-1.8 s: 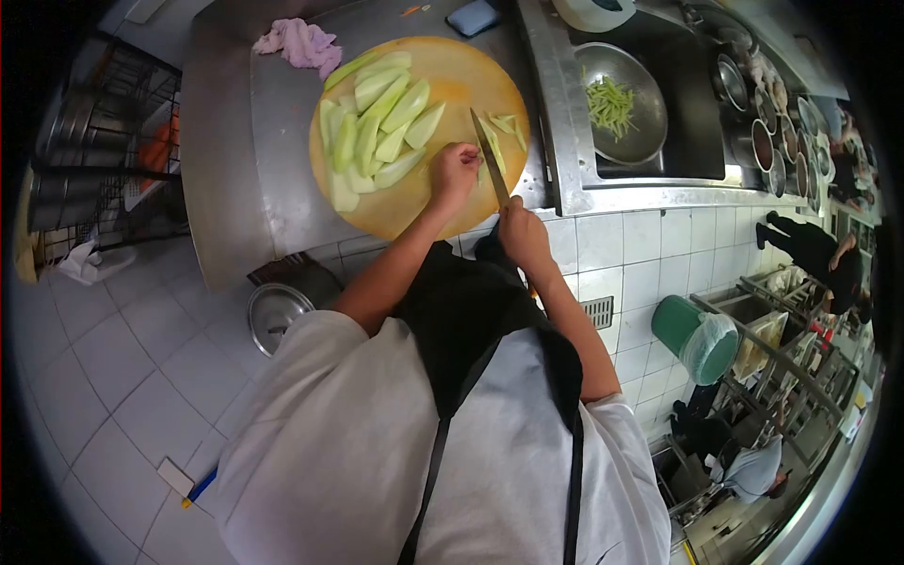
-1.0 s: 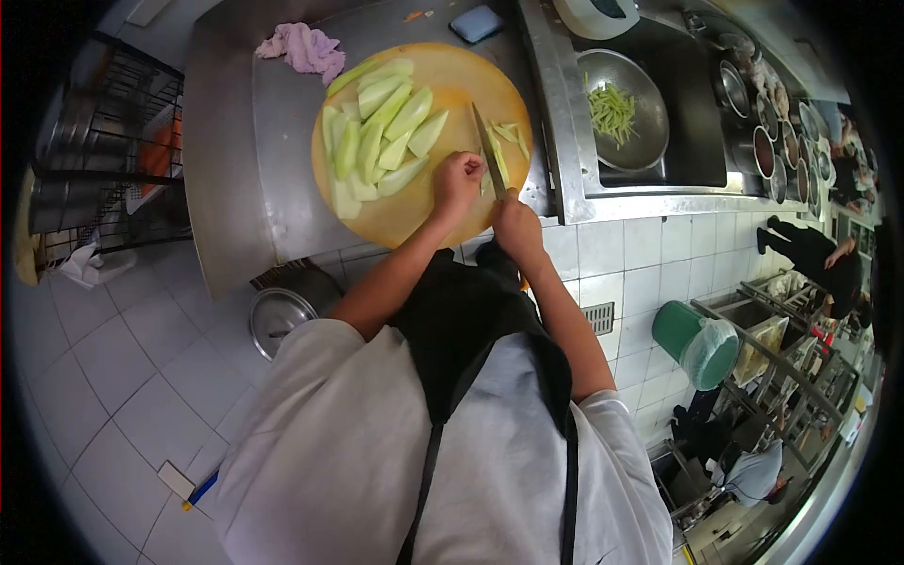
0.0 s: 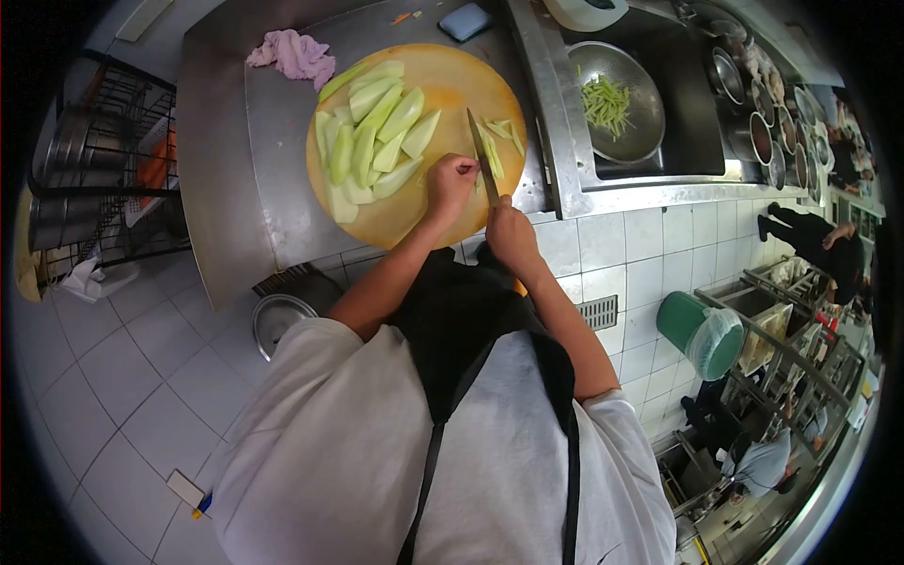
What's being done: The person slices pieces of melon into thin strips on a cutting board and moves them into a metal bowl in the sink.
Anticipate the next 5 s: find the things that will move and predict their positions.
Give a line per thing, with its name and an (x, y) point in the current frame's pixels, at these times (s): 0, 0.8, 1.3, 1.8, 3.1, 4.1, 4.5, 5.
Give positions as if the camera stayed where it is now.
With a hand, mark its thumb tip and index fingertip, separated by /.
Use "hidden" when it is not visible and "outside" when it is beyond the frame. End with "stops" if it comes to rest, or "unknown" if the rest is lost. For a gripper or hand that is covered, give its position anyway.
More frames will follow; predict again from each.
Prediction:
kitchen knife with orange handle: (487, 175) (491, 175) (593, 193) (688, 237) (549, 189) (504, 195) (572, 175) (689, 174)
bunch of thin melon strips: (492, 151) (492, 151) (578, 167) (657, 116) hidden hidden hidden hidden
small bunch of short melon strips: (503, 130) (503, 130) (503, 130) (503, 130) (505, 138) (477, 131) (573, 76) (656, 114)
left hand: (476, 165)/(474, 166) (464, 165)/(456, 145) (564, 183)/(604, 185) (616, 100)/(632, 83) (498, 146)/(488, 125) (485, 142)/(468, 119) (573, 93)/(564, 66) (589, 63)/(586, 53)
right hand: (491, 210)/(501, 210) (512, 218)/(521, 211) (591, 220)/(614, 217) (676, 272)/(685, 272) (550, 237)/(557, 209) (519, 219)/(515, 198) (580, 195)/(581, 172) (691, 189)/(685, 185)

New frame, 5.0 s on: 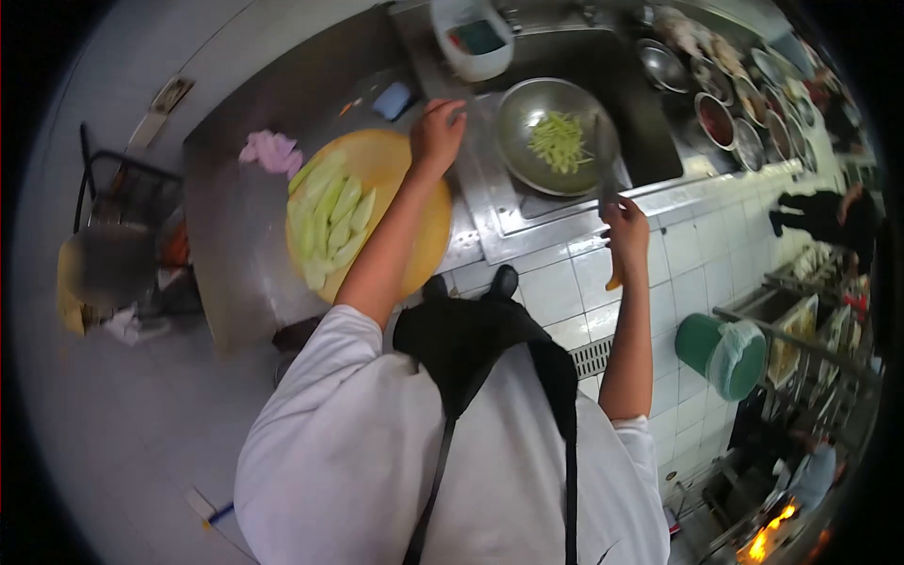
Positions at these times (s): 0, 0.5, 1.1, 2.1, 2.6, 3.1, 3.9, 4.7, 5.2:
kitchen knife with orange handle: (609, 188) (459, 265) (489, 269) (482, 255) (469, 261) (435, 252) (447, 265) (426, 254) (424, 252)
pale green melon wedge: (346, 199) (346, 199) (346, 199) (342, 197) (399, 203) (416, 222) (410, 219) stops
left hand: (464, 116)/(463, 107) (423, 232)/(414, 224) (418, 232)/(414, 229) (355, 201)/(350, 194) (402, 206)/(393, 196) (419, 221)/(416, 211) (406, 207)/(409, 192) (414, 214)/(408, 211) (413, 216)/(405, 213)
right hand: (611, 204)/(611, 201) (479, 285)/(483, 282) (498, 298)/(502, 294) (480, 291)/(493, 289) (472, 291)/(486, 284) (443, 289)/(452, 280) (452, 303)/(462, 292) (434, 291)/(440, 288) (431, 291)/(438, 287)

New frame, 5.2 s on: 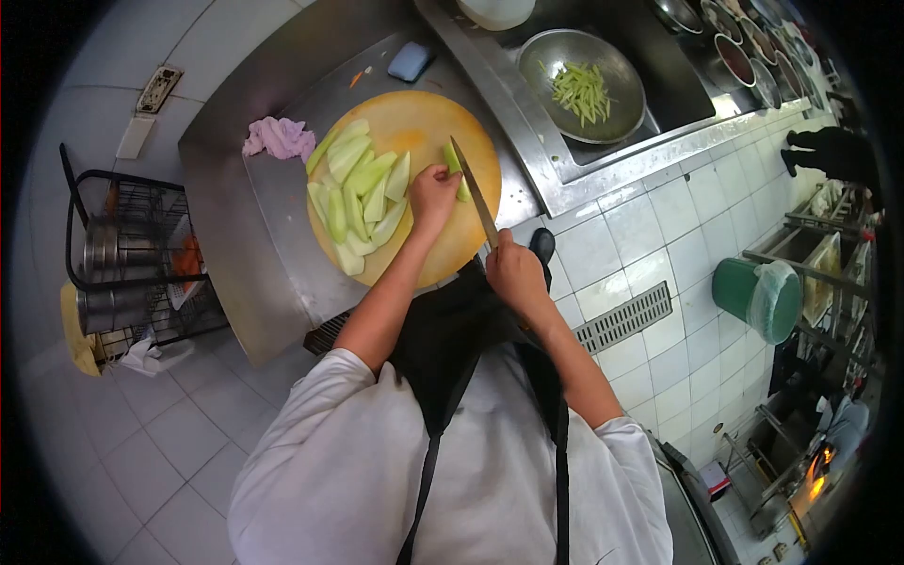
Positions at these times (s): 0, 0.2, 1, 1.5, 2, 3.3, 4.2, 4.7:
kitchen knife with orange handle: (482, 209) (481, 208) (474, 201) (469, 190) (478, 204) (459, 185) (464, 193) (465, 193)
right hand: (496, 252)/(503, 247) (496, 253)/(503, 249) (487, 241)/(495, 239) (480, 229)/(488, 227) (491, 242)/(499, 243) (472, 226)/(479, 220) stops

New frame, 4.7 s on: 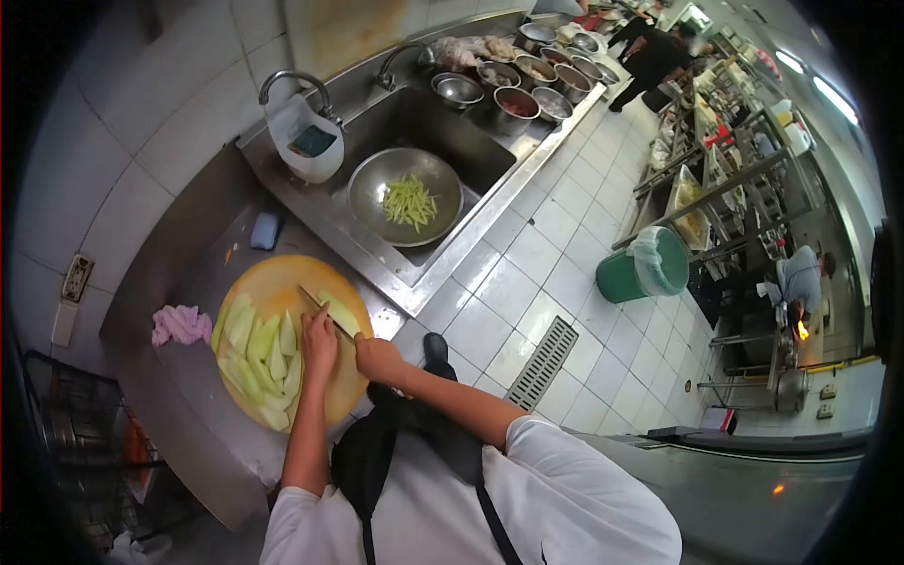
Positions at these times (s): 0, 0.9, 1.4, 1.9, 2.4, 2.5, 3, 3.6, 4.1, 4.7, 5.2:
kitchen knife with orange handle: (342, 328) (345, 327) (361, 336) (362, 342) (353, 348) (349, 350) (347, 348) (345, 351) (337, 344) (335, 343) (351, 328)
left hand: (331, 321)/(326, 302) (328, 324)/(317, 313) (319, 330)/(325, 313) (318, 329)/(322, 319) (321, 338)/(315, 334) (318, 336)/(313, 333) (321, 330)/(317, 327) (322, 330)/(316, 328) (322, 332)/(317, 331) (317, 337)/(316, 336) (327, 332)/(313, 327)
right hand: (362, 351)/(363, 344) (368, 354)/(371, 346) (380, 361)/(383, 354) (382, 364)/(382, 355) (379, 375)/(378, 365) (374, 375)/(374, 366) (376, 373)/(376, 368) (376, 379)/(376, 373) (366, 371)/(366, 365) (360, 364)/(362, 358) (375, 357)/(380, 353)

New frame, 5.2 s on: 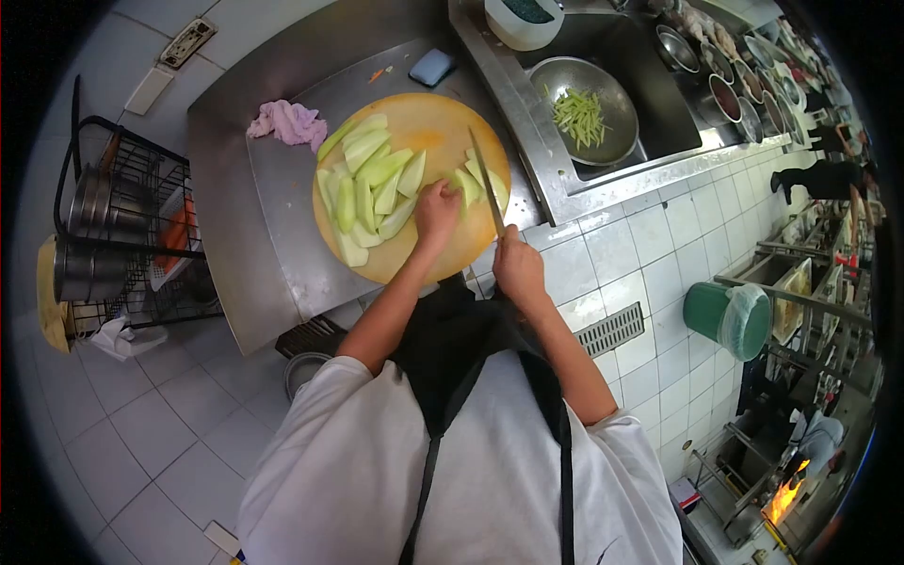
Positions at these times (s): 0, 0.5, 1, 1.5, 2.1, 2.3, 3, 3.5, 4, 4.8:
kitchen knife with orange handle: (493, 201) (518, 225) (523, 231) (527, 234) (527, 229) (528, 230) (516, 214) (504, 192) (497, 188) (493, 185)
pale green melon wedge: (490, 181) (490, 181) (490, 181) (494, 180) (495, 172) (495, 173) (475, 156) stops
small pale green melon piece: (465, 188) (467, 183) (448, 174) (463, 208) (463, 208) (463, 208) hidden hidden hidden hidden
left hand: (459, 193)/(445, 181) (474, 199)/(459, 180) (445, 188)/(439, 176) (481, 177)/(473, 161) (501, 177)/(482, 164) (499, 177)/(484, 176) (477, 175)/(471, 155) (473, 171)/(473, 153) (474, 170)/(473, 154) (473, 172)/(468, 160)
right hand: (502, 243)/(509, 241) (523, 264)/(531, 266) (528, 270)/(537, 271) (532, 272)/(540, 273) (533, 271)/(540, 272) (533, 269)/(541, 269) (527, 252)/(534, 253) (523, 230)/(526, 227) (515, 223)/(518, 219) (510, 220)/(514, 217)

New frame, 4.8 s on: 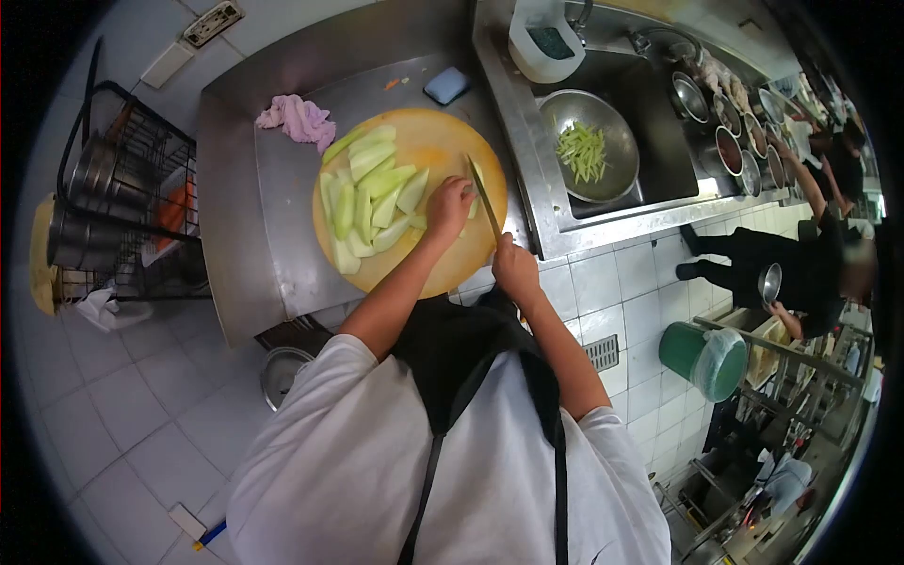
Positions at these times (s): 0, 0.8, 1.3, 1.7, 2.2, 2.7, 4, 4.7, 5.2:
kitchen knife with orange handle: (490, 213) (490, 220) (481, 219) (484, 228) (483, 222) (477, 227) (481, 225) (484, 243) (490, 221)
pale green melon wedge: (473, 185) (475, 189) (471, 189) (475, 195) (478, 197) (475, 197) (478, 199) (474, 192) (469, 159)
left hand: (472, 198)/(469, 185) (466, 199)/(468, 189) (467, 208)/(468, 200) (466, 206)/(463, 205) (465, 208)/(464, 205) (463, 207)/(462, 204) (462, 208)/(460, 199) (479, 197)/(466, 180) (480, 165)/(469, 155)
right hand: (501, 249)/(506, 246) (498, 254)/(503, 252) (494, 255)/(497, 253) (494, 267)/(499, 265) (491, 258)/(496, 255) (485, 261)/(490, 258) (489, 258)/(498, 258) (482, 258)/(480, 265) (492, 245)/(500, 247)

